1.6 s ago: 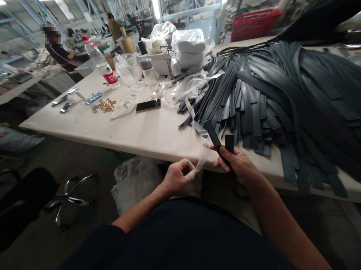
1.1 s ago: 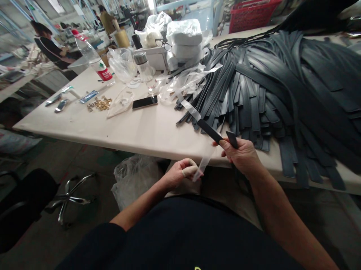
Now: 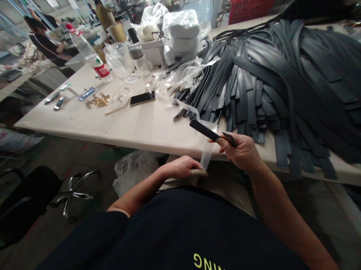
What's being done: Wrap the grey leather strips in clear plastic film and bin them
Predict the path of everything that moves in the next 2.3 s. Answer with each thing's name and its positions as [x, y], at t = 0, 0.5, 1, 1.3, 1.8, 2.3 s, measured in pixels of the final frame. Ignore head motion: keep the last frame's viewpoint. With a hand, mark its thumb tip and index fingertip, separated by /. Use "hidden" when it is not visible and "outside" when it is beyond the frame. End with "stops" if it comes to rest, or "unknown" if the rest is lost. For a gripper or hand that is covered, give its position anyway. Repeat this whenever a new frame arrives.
grey leather strip: [211, 134] [228, 127] [231, 163] [229, 160] [232, 162] [228, 160]
grey leather strip: [230, 140] [249, 134] [255, 181] [249, 176] [255, 177] [249, 176]
clear plastic film sleeve: [208, 127] [205, 128] [189, 121] stops
left hand: [205, 176]/[208, 178] [213, 168]/[211, 171] [206, 134]/[206, 141] [211, 138]/[210, 143] [210, 137]/[212, 140] [212, 141]/[212, 143]
right hand: [217, 140]/[210, 142] [231, 134]/[224, 134] [239, 171]/[233, 177] [235, 169]/[230, 172] [241, 169]/[234, 175] [235, 169]/[230, 175]

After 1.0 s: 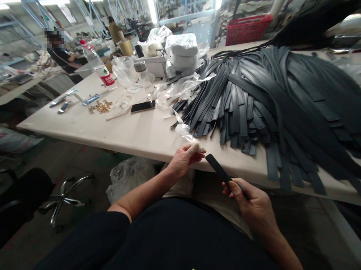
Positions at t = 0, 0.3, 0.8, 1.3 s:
grey leather strip: [244, 193] [240, 188] [244, 189] [239, 187]
left hand: [198, 144]/[200, 151] [202, 148]/[202, 153] [202, 147]/[205, 150] [203, 151]/[205, 153]

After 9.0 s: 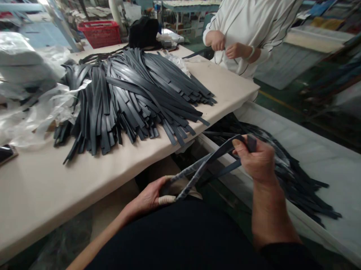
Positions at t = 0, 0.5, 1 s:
grey leather strip: [195, 177] [233, 150] [260, 132]
grey leather strip: [228, 169] [251, 173] [267, 177]
clear plastic film sleeve: [190, 184] [228, 154] [253, 134]
left hand: [174, 196]/[175, 186] [169, 188]/[171, 180] [167, 189]/[169, 182]

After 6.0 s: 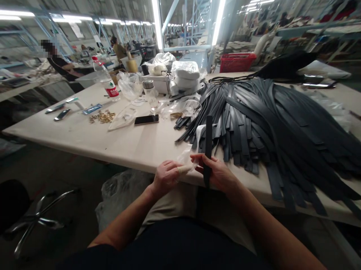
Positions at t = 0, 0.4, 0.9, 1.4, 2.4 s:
grey leather strip: [208, 154] [206, 131] [207, 114] [195, 118] [231, 211]
clear plastic film sleeve: [199, 137] [195, 142] [196, 131] [188, 129] [188, 145]
left hand: [184, 172]/[191, 167] [199, 183]/[199, 177] [201, 190]/[197, 188] [201, 193]/[201, 196] [205, 177]/[205, 180]
right hand: [203, 155]/[195, 157] [195, 134]/[192, 136] [198, 110]/[194, 114] [186, 112]/[183, 115] [238, 226]/[246, 252]

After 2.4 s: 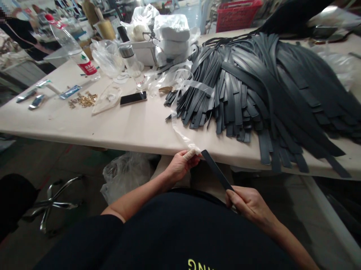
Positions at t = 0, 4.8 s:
grey leather strip: [221, 178] [212, 159]
clear plastic film sleeve: [177, 120] [206, 152]
left hand: [196, 150]/[197, 154] [235, 194]/[233, 186]

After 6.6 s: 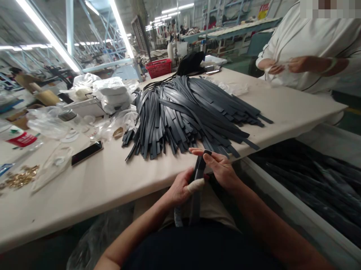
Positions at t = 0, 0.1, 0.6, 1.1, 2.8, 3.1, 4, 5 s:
grey leather strip: [197, 187] [196, 182] [214, 183] outside hidden hidden hidden hidden
clear plastic film sleeve: [197, 191] [196, 182] [212, 185] outside hidden hidden hidden hidden
clear plastic film sleeve: hidden hidden hidden hidden hidden [108, 129] [108, 144] [145, 175]
left hand: [202, 179]/[206, 176] [205, 172]/[211, 182] [210, 201]/[208, 215] [200, 203]/[201, 195] [125, 150]/[124, 145] [112, 137]/[109, 136] [107, 162]/[110, 164] [126, 176]/[117, 163]
right hand: [206, 153]/[195, 152] [209, 154]/[198, 152] [238, 152]/[228, 153] outside unknown

